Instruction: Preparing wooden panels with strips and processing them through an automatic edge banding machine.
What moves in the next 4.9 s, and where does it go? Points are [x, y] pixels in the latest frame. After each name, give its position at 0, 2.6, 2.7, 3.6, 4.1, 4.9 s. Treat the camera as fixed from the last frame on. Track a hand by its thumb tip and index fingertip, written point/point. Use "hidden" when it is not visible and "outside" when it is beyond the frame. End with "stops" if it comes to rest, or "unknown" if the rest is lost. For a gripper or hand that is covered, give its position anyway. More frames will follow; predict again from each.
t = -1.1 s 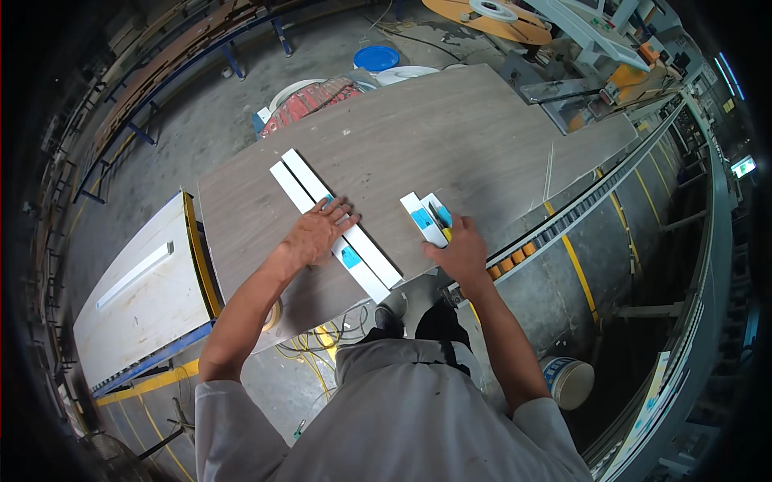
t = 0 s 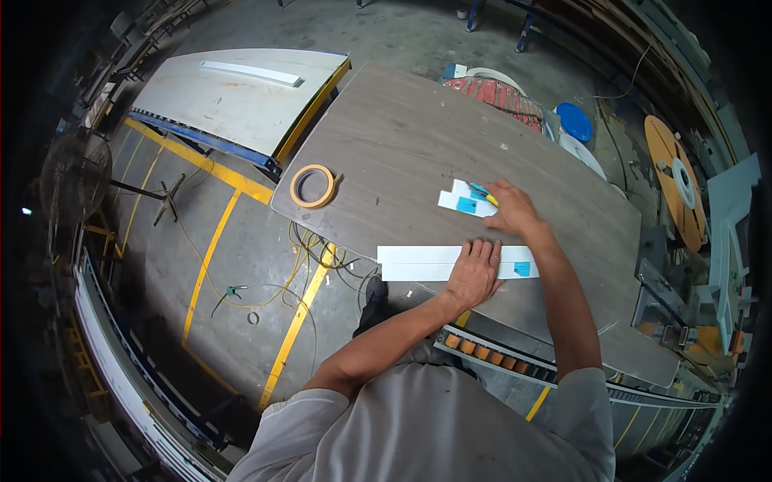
yellow utility knife: [486, 195] [511, 198] stops
long white strip with blue label near its end: [456, 271] [498, 261] stops
long white strip with blue label in the middle: [456, 254] [495, 243] stops
short white strip with blue label: [467, 205] [444, 229] stops
shortest white strip with blue label: [473, 190] [447, 212] [447, 212] [441, 213] stops
right hand: [489, 221]/[485, 186] [468, 230]/[479, 220] [469, 230]/[479, 220] [466, 231]/[473, 213] [464, 231]/[472, 216] [475, 226]/[482, 211]

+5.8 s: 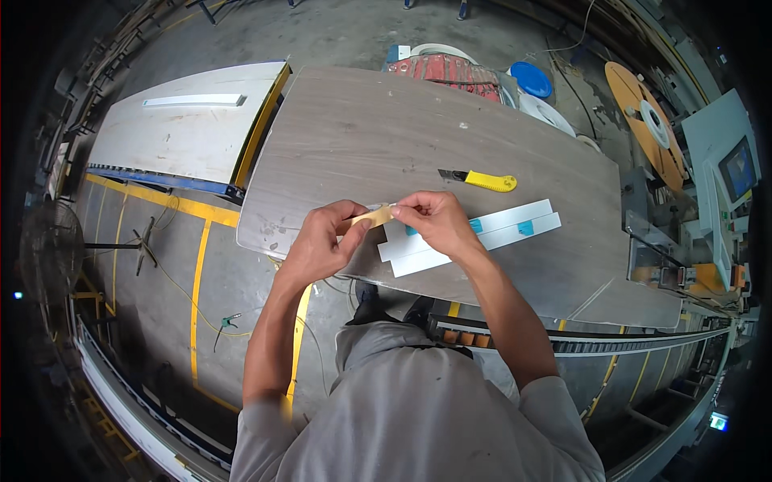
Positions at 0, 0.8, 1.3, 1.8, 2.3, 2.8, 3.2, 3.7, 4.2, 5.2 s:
roll of masking tape: [359, 222] [324, 242] [325, 242] [322, 243] [324, 240] [331, 230] [294, 230] [317, 196] stops
left hand: [368, 221]/[366, 220] [382, 222]/[360, 224] [381, 223]/[363, 224] [381, 224]/[363, 224] [383, 224]/[361, 221] [382, 223]/[372, 224] [347, 202]/[338, 171] [396, 249]/[385, 217] [390, 271]/[369, 246] unknown
right hand: [394, 211]/[393, 209] [435, 210]/[440, 208] [432, 212]/[438, 211] [394, 249]/[399, 215] [386, 257]/[399, 217] [378, 254]/[389, 222] [386, 257]/[407, 212] [425, 250]/[444, 208] [448, 254]/[465, 212] [484, 238]/[495, 209]

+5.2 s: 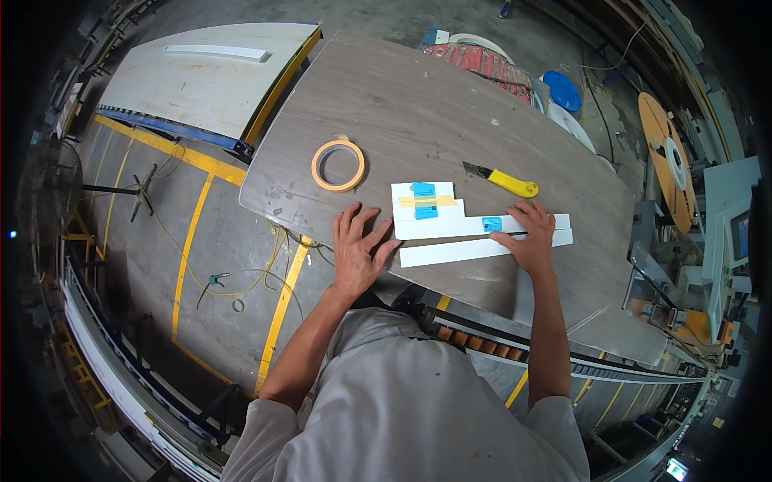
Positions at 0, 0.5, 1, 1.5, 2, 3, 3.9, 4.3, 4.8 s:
roll of masking tape: [338, 165] [338, 165] [338, 165] [338, 165] [339, 165] [363, 207] [346, 233] [348, 230] [347, 226]
right hand: [495, 239]/[511, 212] [494, 238]/[508, 215] [494, 238]/[507, 215] [494, 238]/[508, 215] [502, 218]/[513, 201] [440, 194]/[435, 200] [448, 215]/[453, 219] [446, 216]/[454, 219] [412, 254]/[442, 216]

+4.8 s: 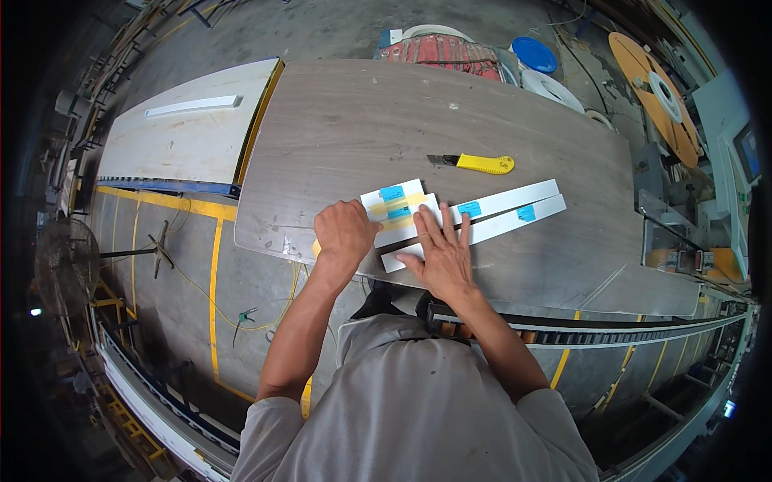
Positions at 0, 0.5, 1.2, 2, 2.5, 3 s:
roll of masking tape: [317, 247] [321, 247] [324, 245] hidden hidden [328, 268]
left hand: [376, 228]/[355, 221] [375, 227]/[357, 220] [374, 223]/[367, 223] [302, 252]/[279, 236] [317, 257]/[297, 245] [370, 267]/[356, 254]
right hand: [399, 258]/[421, 215] [376, 264]/[386, 223] [371, 265]/[384, 224] [371, 272]/[381, 224] [368, 279]/[381, 225] [468, 252]/[479, 212]

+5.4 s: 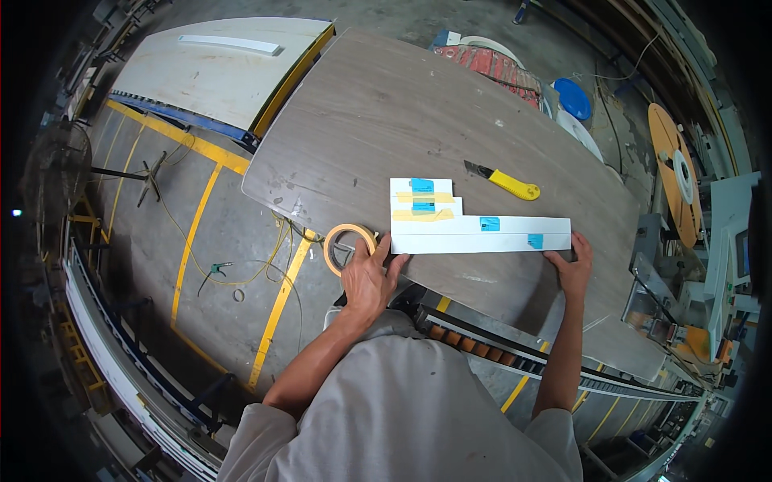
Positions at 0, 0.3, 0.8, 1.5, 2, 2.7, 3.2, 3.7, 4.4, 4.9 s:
roll of masking tape: [350, 248] [349, 248] [349, 249] [349, 250] [365, 258] [342, 247] [331, 258] [329, 257] [331, 251] [361, 235]
left hand: [404, 259]/[386, 234] [403, 259]/[386, 238] [403, 258]/[387, 236] [402, 258]/[385, 235] [399, 295]/[371, 298] [392, 269]/[383, 255] [397, 234]/[376, 229] [397, 234]/[375, 227] [397, 231]/[378, 223] [407, 241]/[400, 240]
right hand: [548, 254]/[569, 235] [548, 255]/[569, 235] [549, 254]/[570, 235] [548, 254]/[570, 234] [471, 257]/[471, 244] [456, 249]/[462, 252] [455, 229]/[461, 232] [451, 235]/[466, 223] [386, 274]/[407, 230] [391, 268]/[403, 231]

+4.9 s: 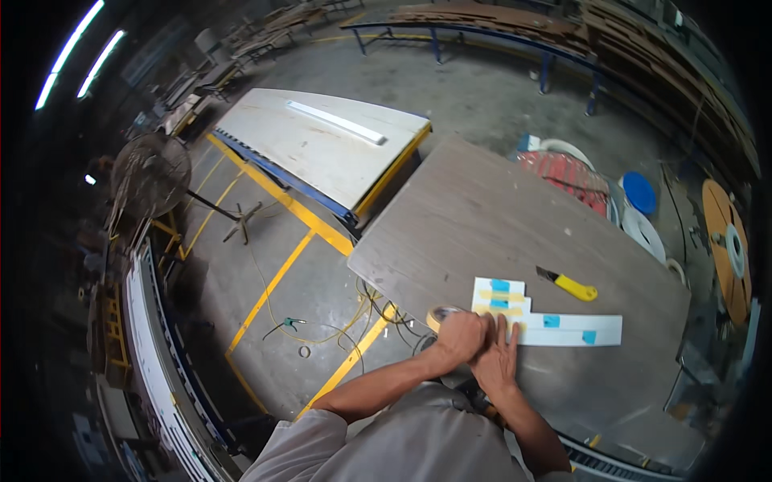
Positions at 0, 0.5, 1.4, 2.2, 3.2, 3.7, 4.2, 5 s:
roll of masking tape: [442, 319] [432, 267] [415, 247] stops
long white strip with blue label near its end: [549, 337] [549, 337] [552, 347] [542, 342] [525, 429] [570, 465] [598, 447] [627, 450]
long white strip with blue label in the middle: [549, 322] [549, 322] [552, 330] [545, 326] [543, 428] [586, 466] [612, 450] [639, 451]
short white strip with blue label: [502, 304] [502, 304] [505, 316] [502, 304] [548, 382] [597, 437] [627, 416] [659, 415]
shortest white strip with blue label: [499, 286] [499, 286] [504, 299] [501, 288] [567, 368] [615, 421] [642, 403] [667, 409]
left hand: [478, 330]/[472, 329] [466, 281]/[462, 249] [469, 367]/[485, 325] [475, 351]/[466, 346] [540, 365]/[558, 336] [597, 424]/[614, 386] [600, 416]/[606, 394] [591, 431]/[590, 423]
right hand: [461, 351]/[475, 321] [458, 354]/[484, 320] [516, 369]/[556, 343] [561, 359]/[572, 326] [526, 467]/[557, 458] outside outside/[613, 470] outside/[628, 476]

